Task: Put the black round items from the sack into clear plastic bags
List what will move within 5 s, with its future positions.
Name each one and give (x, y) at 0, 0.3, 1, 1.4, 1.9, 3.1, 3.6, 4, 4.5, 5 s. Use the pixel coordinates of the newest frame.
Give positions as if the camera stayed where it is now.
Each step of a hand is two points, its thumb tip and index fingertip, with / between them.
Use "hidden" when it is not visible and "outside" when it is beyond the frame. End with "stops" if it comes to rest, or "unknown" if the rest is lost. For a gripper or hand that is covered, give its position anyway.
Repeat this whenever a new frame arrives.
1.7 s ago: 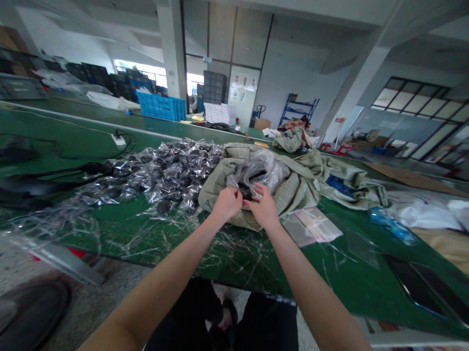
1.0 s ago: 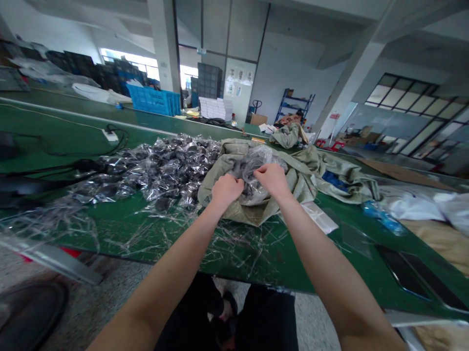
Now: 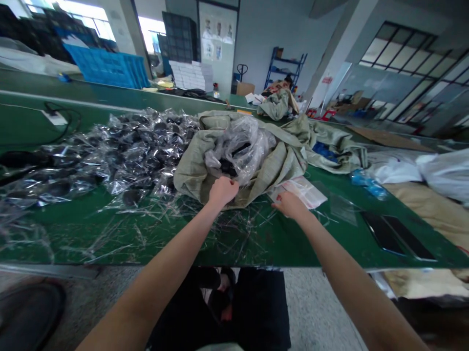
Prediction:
left hand: (236, 184)/(234, 189) (237, 184)/(235, 189) (232, 186)/(235, 187) (235, 186)/(234, 188) (230, 179)/(229, 182) (229, 179)/(229, 178) (246, 179)/(246, 179) (242, 178)/(242, 182) (190, 159)/(188, 161) (235, 185)/(234, 187)
right hand: (275, 204)/(279, 203) (253, 196)/(255, 199) (246, 190)/(244, 192) (251, 186)/(250, 188) (252, 178)/(252, 180) (248, 176)/(245, 179) (247, 180)/(243, 178) (246, 181)/(241, 180) (253, 177)/(251, 176) (254, 168)/(252, 168)

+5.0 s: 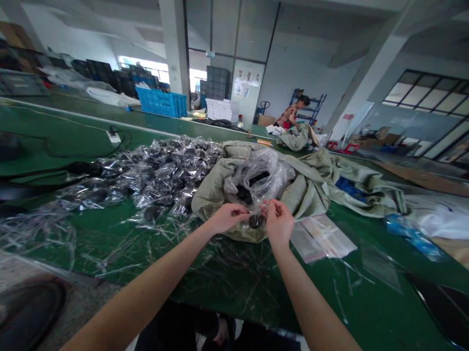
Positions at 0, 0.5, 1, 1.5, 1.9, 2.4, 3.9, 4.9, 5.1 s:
black round item: (256, 221) (249, 215) (252, 216) (249, 219) (247, 221) (249, 224) (251, 217) (249, 214) (211, 172)
small clear plastic bag: (256, 215) (251, 210) (253, 212) (250, 218) (247, 220) (248, 221) (253, 215) (250, 212) (214, 170)
left hand: (250, 217)/(249, 219) (244, 207)/(242, 211) (247, 209)/(244, 213) (243, 211)/(239, 216) (239, 212)/(238, 208) (237, 208)/(235, 218) (248, 219)/(246, 214) (246, 217)/(246, 213) (223, 175)/(219, 169)
right hand: (271, 202)/(269, 201) (263, 207)/(262, 207) (265, 207)/(264, 207) (261, 212)/(260, 211) (259, 215)/(257, 214) (262, 216)/(259, 217) (268, 210)/(264, 211) (263, 212)/(261, 216) (280, 207)/(279, 210)

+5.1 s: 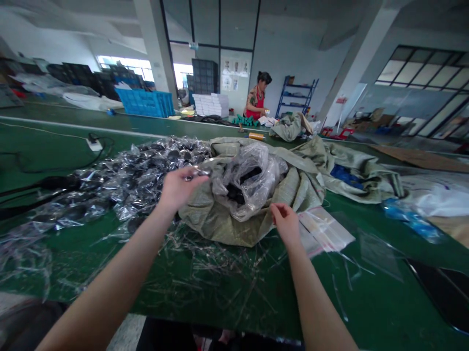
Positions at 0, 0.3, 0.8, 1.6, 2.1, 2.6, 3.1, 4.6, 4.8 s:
black round item: (193, 175) (187, 163) hidden hidden hidden hidden hidden hidden hidden
small clear plastic bag: (196, 174) (188, 161) hidden hidden hidden hidden hidden hidden hidden
small clear plastic bag: hidden hidden (299, 234) (297, 223) (271, 209) (235, 201) (234, 204) (221, 198) (221, 197)
left hand: (207, 178)/(203, 171) (187, 166)/(186, 160) (237, 198)/(230, 193) (271, 223)/(274, 217) (262, 200)/(265, 209) (232, 196)/(229, 205) (242, 210)/(229, 210) (211, 195)/(206, 205) (213, 195)/(206, 204)
right hand: (272, 206)/(271, 208) (285, 221)/(285, 220) (295, 234)/(292, 233) (310, 232)/(311, 235) (279, 191)/(279, 197) (242, 211)/(240, 192) (247, 198)/(246, 203) (235, 214)/(237, 211) (237, 210)/(239, 203)

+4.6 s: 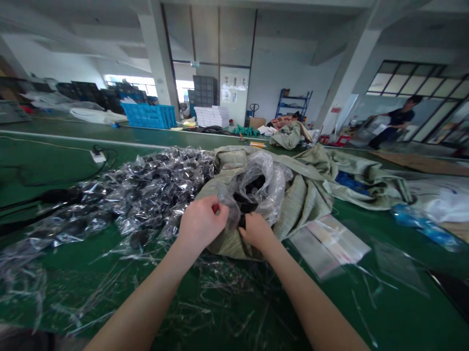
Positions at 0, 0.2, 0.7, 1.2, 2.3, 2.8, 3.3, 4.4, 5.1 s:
black round item: (243, 221) (244, 216) (251, 225) (258, 223) (259, 220) (256, 212) (254, 216) (250, 223) (256, 217)
small clear plastic bag: (230, 208) (230, 207) (243, 201) (245, 212) (252, 212) (250, 216) (252, 224) (247, 230) (255, 225)
left hand: (220, 205)/(215, 216) (221, 205)/(215, 215) (236, 207)/(231, 216) (235, 213)/(230, 224) (248, 215)/(246, 225) (248, 212)/(247, 224) (246, 218)/(245, 230) (228, 235)/(235, 234) (247, 216)/(245, 231)
right hand: (242, 224)/(244, 220) (244, 220)/(246, 213) (257, 231)/(252, 221) (264, 232)/(262, 218) (258, 230)/(254, 210) (266, 218)/(256, 210) (265, 212)/(259, 209) (267, 221)/(258, 214) (269, 214)/(264, 216)

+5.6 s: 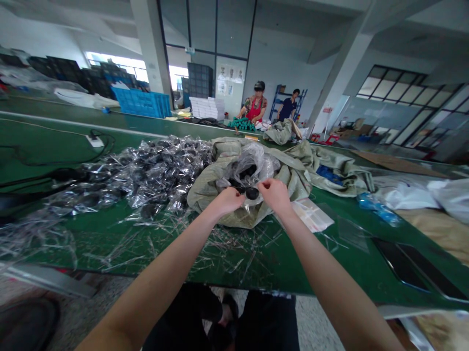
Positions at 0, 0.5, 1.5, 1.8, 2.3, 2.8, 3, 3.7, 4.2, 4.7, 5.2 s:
black round item: (252, 193) (249, 193) (246, 205) (245, 205) (241, 215) (242, 214) (244, 207) (236, 183) (235, 180) (243, 190) (242, 193)
small clear plastic bag: (251, 196) (250, 194) (250, 198) (249, 197) (244, 209) (246, 207) (248, 201) (238, 177) (237, 175) (243, 184) (243, 187)
left hand: (244, 198)/(240, 206) (240, 191)/(241, 201) (241, 195)/(240, 206) (241, 193)/(240, 205) (243, 200)/(238, 209) (250, 193)/(248, 198) (246, 186)/(244, 195) (234, 162)/(233, 171) (229, 157)/(228, 167) (244, 172)/(246, 174) (240, 170)/(242, 173)
right hand: (260, 184)/(258, 189) (259, 185)/(258, 189) (263, 184)/(261, 189) (259, 188)/(257, 191) (253, 197)/(253, 202) (256, 196)/(255, 200) (259, 187)/(258, 192) (248, 170)/(247, 174) (250, 167)/(248, 171) (247, 171)/(244, 174) (247, 174)/(245, 177)

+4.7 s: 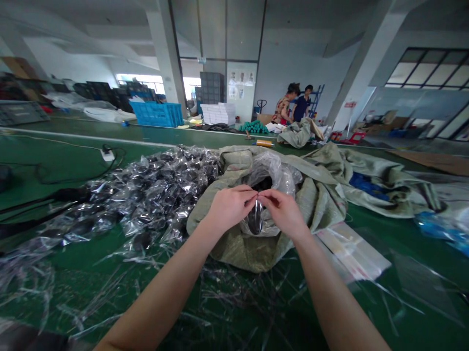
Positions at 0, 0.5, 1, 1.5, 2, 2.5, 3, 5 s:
black round item: (255, 223) (254, 228) (263, 208) (269, 211) (258, 204) (260, 198) (263, 201) (268, 204)
small clear plastic bag: (255, 214) (255, 218) (263, 200) (270, 202) (262, 196) (261, 193) (262, 197) (266, 198)
left hand: (255, 198)/(259, 199) (251, 194)/(254, 197) (204, 165)/(203, 169) (257, 198)/(257, 196) (251, 183)/(249, 193) (250, 180)/(242, 193) (249, 186)/(249, 187) (256, 188)/(247, 191)
right hand: (260, 197)/(257, 199) (261, 201)/(258, 204) (277, 186)/(276, 190) (284, 183)/(284, 187) (286, 181)/(281, 179) (276, 186)/(276, 188) (280, 187)/(282, 188) (290, 191)/(278, 198)

